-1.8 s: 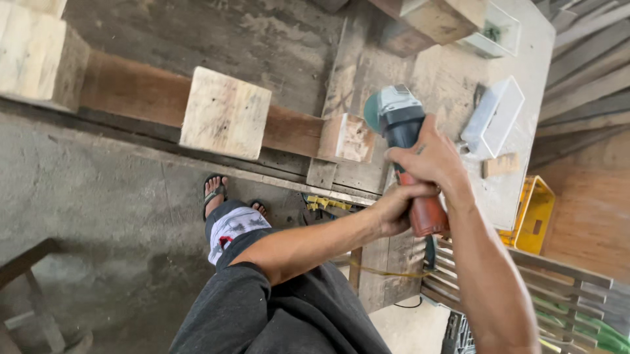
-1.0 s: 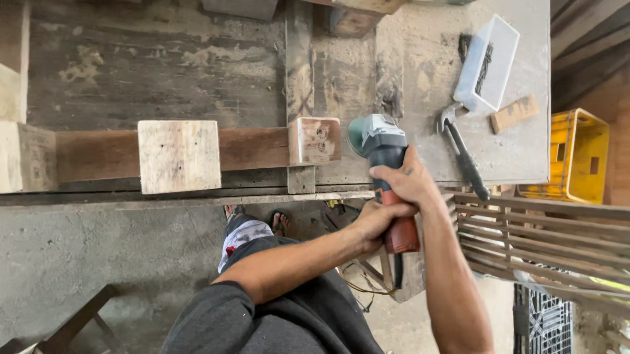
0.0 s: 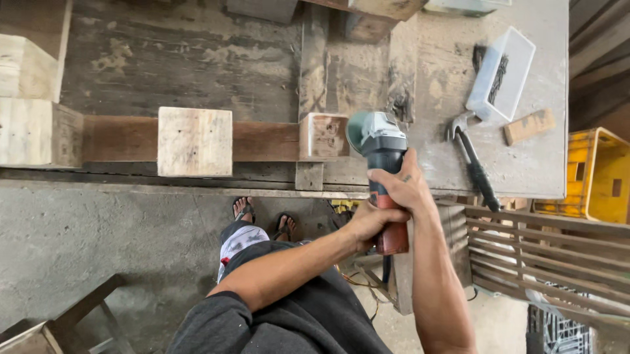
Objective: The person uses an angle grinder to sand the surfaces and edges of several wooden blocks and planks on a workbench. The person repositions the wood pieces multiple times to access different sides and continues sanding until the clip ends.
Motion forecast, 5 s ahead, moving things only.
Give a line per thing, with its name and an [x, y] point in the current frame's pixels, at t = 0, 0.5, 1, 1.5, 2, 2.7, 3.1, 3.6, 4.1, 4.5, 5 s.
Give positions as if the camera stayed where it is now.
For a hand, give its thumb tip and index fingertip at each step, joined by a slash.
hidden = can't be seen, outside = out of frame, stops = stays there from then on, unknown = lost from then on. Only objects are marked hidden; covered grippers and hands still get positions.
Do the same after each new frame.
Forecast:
red and black angle grinder: [385, 181] [365, 216] [353, 213] [348, 219] [354, 222] [384, 184] [389, 185] [381, 175] [386, 170] [381, 171] [381, 165]
left hand: [406, 212]/[403, 201] [392, 253]/[386, 241] [369, 258]/[367, 237] [351, 274]/[355, 262] [355, 277]/[358, 253] [404, 224]/[404, 212] [410, 223]/[407, 211] [401, 219]/[403, 209] [408, 209]/[409, 195] [405, 207]/[408, 195] [401, 200]/[404, 189]
right hand: [372, 170]/[399, 154] [356, 215]/[373, 183] [337, 216]/[366, 182] [331, 228]/[370, 202] [339, 226]/[377, 202] [368, 180]/[398, 165] [373, 181]/[401, 165] [364, 174]/[395, 155] [371, 164]/[405, 146] [369, 164]/[402, 146] [365, 158]/[399, 137]

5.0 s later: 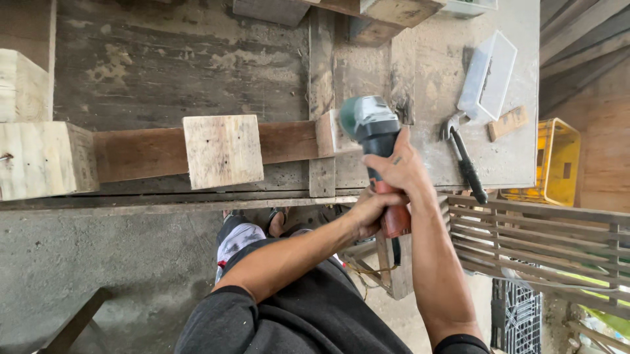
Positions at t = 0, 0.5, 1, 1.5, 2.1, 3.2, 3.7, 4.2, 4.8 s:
red and black angle grinder: [383, 165] [394, 186] [378, 193] [370, 168] [379, 199] [385, 260] [402, 283] [355, 273] [278, 263]
wooden plank with three attached blocks: [222, 149] [222, 149] [222, 149] [222, 149] [222, 149] [223, 177] [258, 166] [222, 138] [230, 143]
left hand: [404, 199]/[404, 187] [406, 223]/[406, 210] [392, 232]/[396, 219] [390, 203]/[395, 192] [369, 250]/[359, 221] [309, 192]/[326, 150] [325, 219]/[358, 190] [267, 197]/[309, 162] [267, 313]/[247, 283]
right hand: [368, 160]/[399, 138] [378, 178]/[409, 166] [364, 189]/[398, 172] [355, 166]/[388, 144] [368, 206]/[374, 194] [386, 257]/[386, 246] [393, 263]/[396, 251] [357, 273]/[357, 255] [277, 266]/[274, 253]

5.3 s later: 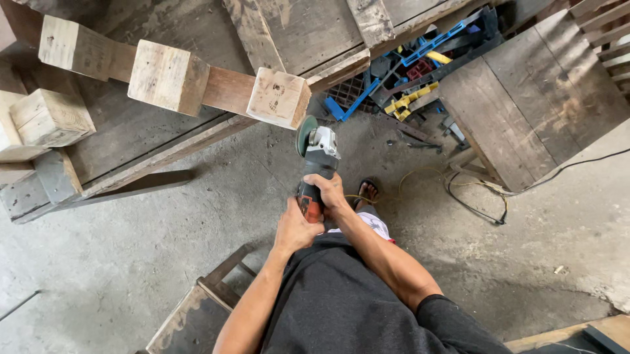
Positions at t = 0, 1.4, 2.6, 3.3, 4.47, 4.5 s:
red and black angle grinder: [315, 175] [318, 161] [323, 156] [319, 157] [447, 177] [451, 177]
left hand: [322, 225]/[299, 202] [329, 208]/[305, 190] [330, 209]/[308, 190] [329, 210]/[306, 190] [296, 90]/[243, 60] [297, 88]/[244, 58]
right hand: [303, 173]/[307, 168] [307, 153]/[311, 153] [308, 160]/[312, 153] [305, 161]/[312, 152] [460, 159]/[444, 153] [464, 160]/[449, 154]

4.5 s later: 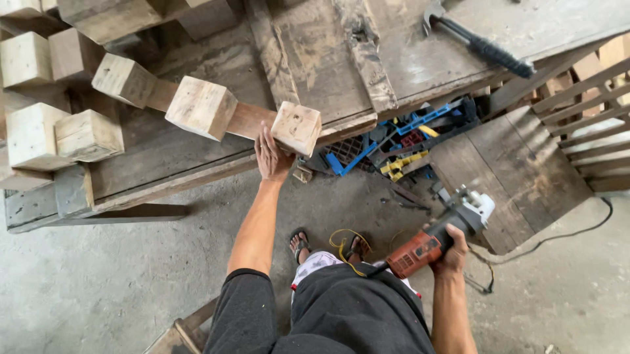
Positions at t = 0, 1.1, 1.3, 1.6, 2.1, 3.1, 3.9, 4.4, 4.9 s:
red and black angle grinder: [441, 236] [438, 250] [436, 251] [433, 260] [379, 218] [332, 220] [336, 210] [335, 223] [329, 222]
wooden plank with three attached blocks: [203, 108] [218, 127] [218, 124] [219, 94] [217, 102] [214, 109] stops
left hand: [307, 139]/[267, 107] [313, 169]/[291, 147] [315, 148]/[283, 146] [321, 91]/[289, 93] [264, 148]/[284, 90] [257, 151]/[279, 93] [251, 148]/[277, 94] stops
right hand: [453, 220]/[439, 214] [455, 238]/[440, 227] [448, 238]/[432, 227] [445, 247]/[432, 236] [376, 204]/[371, 198] [318, 205]/[318, 197] [326, 201]/[318, 196] [324, 215]/[317, 209] [314, 211]/[316, 202]

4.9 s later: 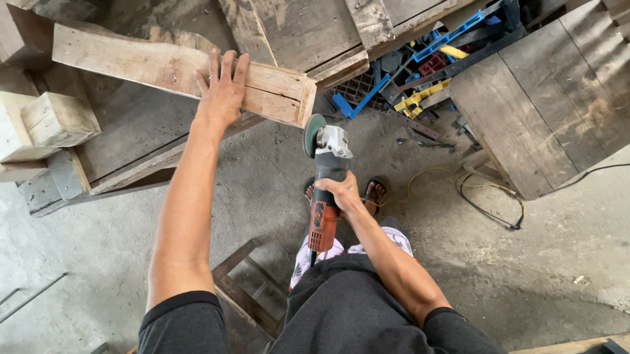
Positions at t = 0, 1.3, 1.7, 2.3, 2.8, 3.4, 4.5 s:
red and black angle grinder: [327, 185] [329, 171] [331, 165] [331, 167] [333, 160] [334, 167] [324, 181]
right hand: [309, 175]/[312, 162] [309, 159]/[320, 141] [310, 154]/[321, 136] [311, 153]/[322, 135] [312, 149]/[321, 135] [312, 153]/[320, 139] [303, 166]/[313, 150]

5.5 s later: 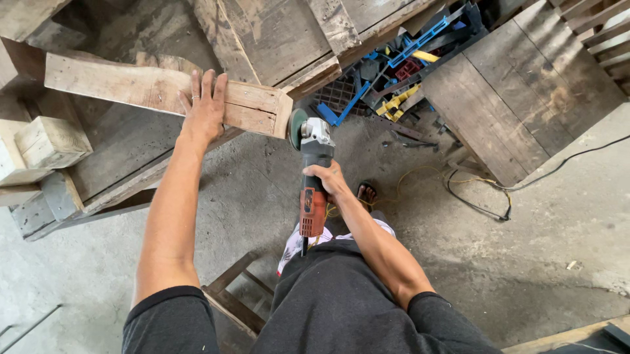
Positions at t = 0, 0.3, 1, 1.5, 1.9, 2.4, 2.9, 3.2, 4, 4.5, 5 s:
red and black angle grinder: [314, 175] [338, 174] [436, 181] [458, 180] [450, 168] [477, 184] [456, 143] [378, 162] [321, 171] [327, 184] [311, 190]
wooden plank with three attached blocks: [165, 90] [169, 90] [195, 87] [150, 84] [149, 60] [227, 59] [231, 52] [175, 70] [172, 83] [202, 76] [220, 65]
left hand: [216, 119]/[231, 55] [231, 123]/[237, 55] [109, 68]/[147, 72] [67, 72]/[83, 80] outside [321, 58]/[288, 56] [311, 68]/[317, 15] [241, 92]/[255, 44] [225, 106]/[242, 60] [254, 84]/[263, 40] [279, 83]/[290, 33]
right hand: [294, 160]/[301, 150] [323, 154]/[322, 152] [445, 158]/[436, 152] [471, 162]/[460, 154] [463, 151]/[450, 144] [490, 167]/[477, 157] [456, 120]/[448, 112] [367, 154]/[370, 138] [302, 165]/[310, 149] [315, 172]/[322, 160] [305, 173]/[316, 162]

